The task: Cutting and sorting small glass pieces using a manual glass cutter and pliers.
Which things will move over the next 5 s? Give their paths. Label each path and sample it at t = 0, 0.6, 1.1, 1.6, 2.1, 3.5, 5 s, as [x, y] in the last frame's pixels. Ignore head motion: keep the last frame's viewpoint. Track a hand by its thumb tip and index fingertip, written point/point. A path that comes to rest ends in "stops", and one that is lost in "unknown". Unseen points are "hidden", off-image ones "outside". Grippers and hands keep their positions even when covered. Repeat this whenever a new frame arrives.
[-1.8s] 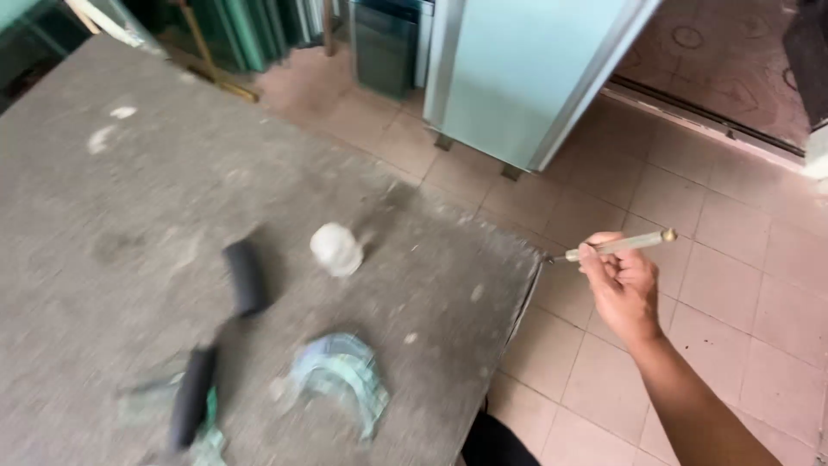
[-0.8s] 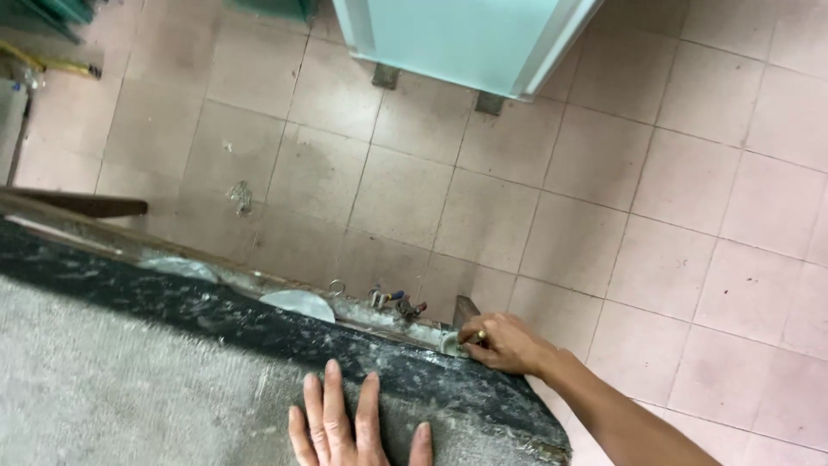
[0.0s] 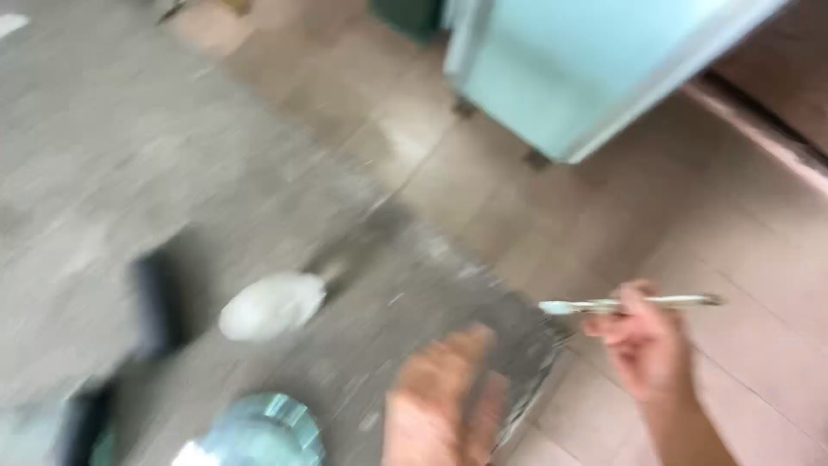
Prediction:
glass cutter with brass end: [627, 304] outside outside outside outside outside outside
left hand: [512, 389]/[500, 352] outside outside outside outside outside outside
right hand: [648, 309]/[639, 303] outside outside outside outside outside outside

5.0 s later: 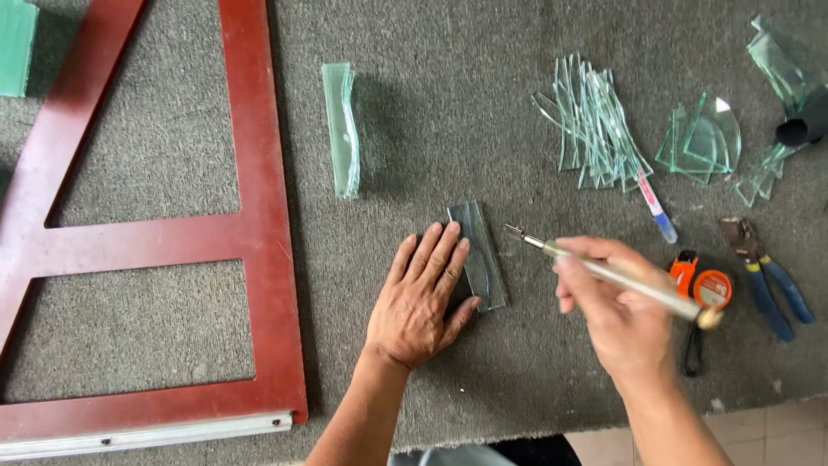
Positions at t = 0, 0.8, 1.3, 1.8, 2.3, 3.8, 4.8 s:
glass cutter with brass end: [608, 273] [535, 240] [525, 234] [521, 230] [518, 234] [518, 226] [526, 250]
small clear glass strip: [479, 255] [470, 246] [465, 243] stops
left hand: [478, 299]/[463, 238] [470, 290]/[455, 227] [468, 286]/[454, 224] [464, 286]/[452, 223] [469, 286]/[454, 218] stops
right hand: [569, 266]/[559, 252] [490, 222]/[500, 224] [483, 215]/[491, 221] [479, 213]/[487, 224] [482, 209]/[485, 219] [481, 203]/[490, 214] [487, 226]/[491, 239]

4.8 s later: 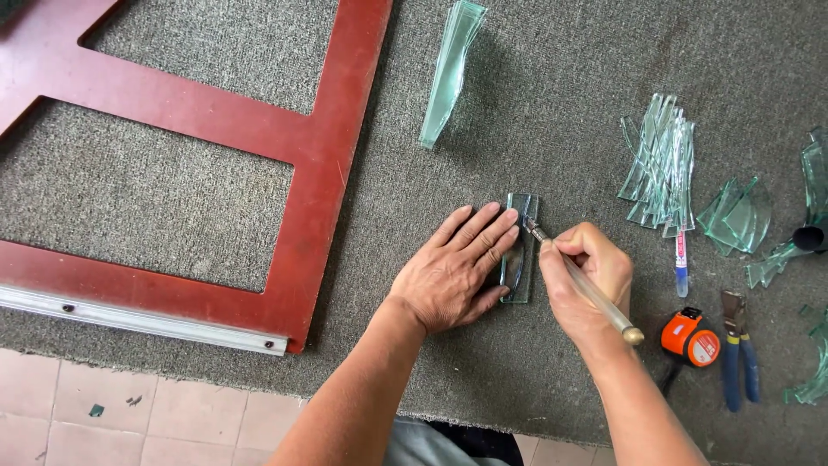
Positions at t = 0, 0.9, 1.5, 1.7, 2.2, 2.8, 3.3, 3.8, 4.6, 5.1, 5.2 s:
glass cutter with brass end: [582, 280] [592, 303] [593, 332] [582, 341] [566, 377] [677, 431] [689, 457] [748, 418] [681, 385] [711, 395] [710, 394]
small clear glass strip: [520, 249] [520, 248] [520, 249] [518, 250] [521, 257] [527, 249] [510, 252] [661, 357] [658, 349] stops
left hand: [502, 289]/[516, 222] [504, 291]/[519, 224] [505, 291]/[520, 225] [504, 292]/[519, 227] [508, 298]/[516, 234] [529, 266]/[495, 239] [511, 255]/[499, 258] [665, 379]/[658, 372] [666, 367]/[645, 368] [667, 381]/[643, 374] [664, 378]/[641, 371]
right hand: [550, 245]/[552, 258] [555, 267]/[563, 287] [553, 286]/[565, 313] [550, 299]/[552, 322] [532, 337]/[548, 356] [624, 387]/[610, 390] [691, 449]/[650, 402] [734, 397]/[714, 391] [707, 354]/[666, 354] [723, 362]/[693, 377] [723, 357]/[692, 375]

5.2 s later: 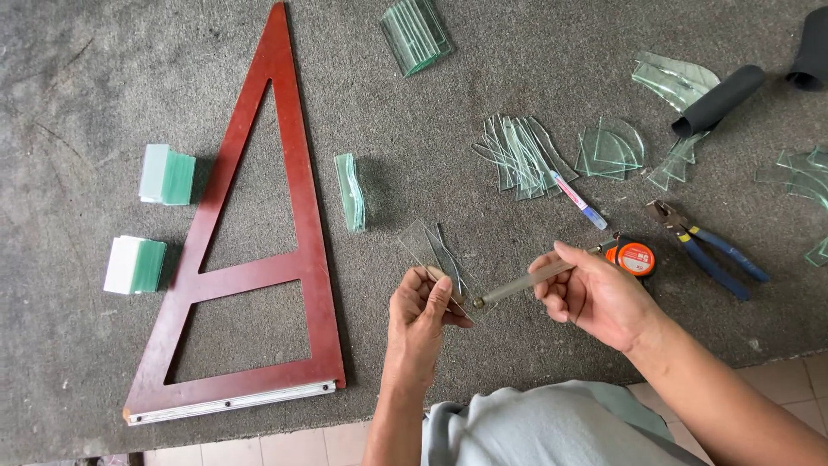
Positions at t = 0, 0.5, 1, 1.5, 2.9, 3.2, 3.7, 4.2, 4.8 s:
glass cutter with brass end: [541, 274] [496, 266] stops
blue-handled pliers: [701, 245] [701, 245] [690, 241] [546, 324] [553, 367] [563, 323] [581, 192] [621, 267] [640, 255]
small clear glass strip: [436, 268] [416, 271] [427, 265] [416, 285] [449, 312] [428, 280] [336, 207] [326, 189] [337, 190]
thin glass offcut: hidden hidden hidden hidden hidden [510, 268] [534, 171] hidden hidden
left hand: [447, 280]/[449, 284] [420, 278]/[430, 286] [441, 280]/[441, 281] [416, 284]/[422, 291] [459, 328]/[470, 368] [439, 313]/[451, 342] [353, 231]/[359, 241] [335, 199]/[328, 212] [348, 195]/[335, 198]
right hand: [560, 245]/[536, 269] [590, 259]/[588, 244] [712, 280]/[713, 278] [609, 343]/[561, 342] [622, 378]/[621, 389] [612, 340]/[610, 347] [632, 214]/[620, 217] [665, 322]/[638, 302] [672, 324]/[651, 306]

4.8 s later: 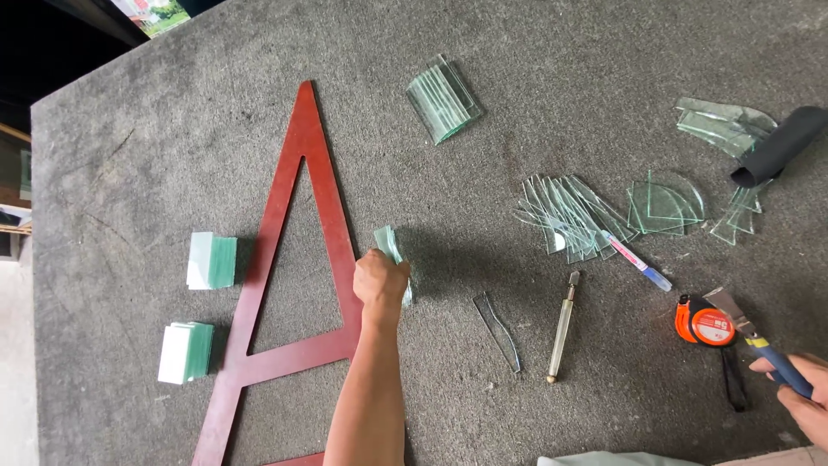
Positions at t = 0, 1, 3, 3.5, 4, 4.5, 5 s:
glass cutter with brass end: [563, 328] [563, 328] [563, 328] [563, 328] [563, 328] [563, 328] [614, 349]
blue-handled pliers: [759, 344] [767, 347] hidden outside stops
stack of rectangular glass strips: [444, 101] [444, 101] [440, 78] [447, 131] [483, 176] [494, 198] [494, 198]
small clear glass strip: hidden hidden hidden hidden hidden [456, 178] [460, 199]
left hand: [402, 267]/[389, 272] [402, 263]/[379, 277] [469, 86]/[406, 79] [462, 159]/[421, 141] [495, 206]/[460, 177] [475, 188]/[451, 189] [461, 217]/[473, 223]

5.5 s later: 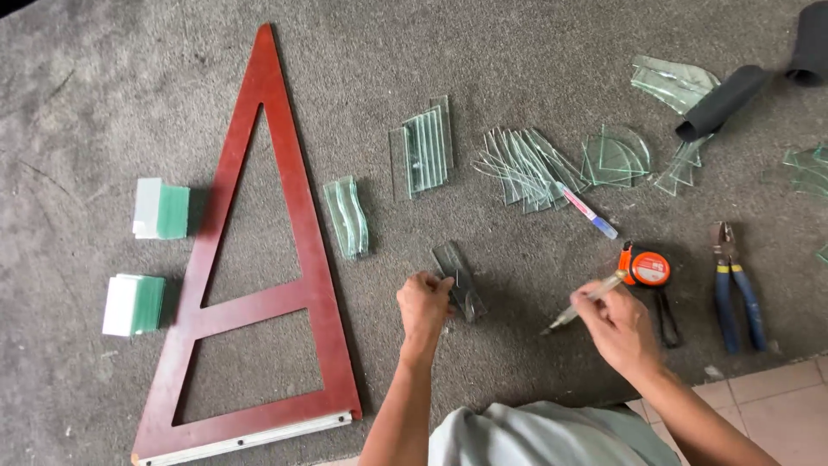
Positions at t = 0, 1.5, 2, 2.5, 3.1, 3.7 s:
glass cutter with brass end: [585, 303] [533, 283] [539, 282] [537, 281] [608, 253] [565, 240]
small clear glass strip: [457, 281] [477, 283] [479, 282] [480, 283] [478, 280] [471, 276]
left hand: [449, 284]/[442, 293] [478, 307]/[457, 261] [480, 306]/[458, 261] [482, 307]/[460, 262] [480, 304]/[462, 260] [475, 300]/[457, 256]
right hand: [578, 297]/[577, 301] [497, 298]/[497, 304] [501, 297]/[500, 302] [500, 296]/[500, 303] [526, 255]/[528, 246] [478, 237]/[476, 235]

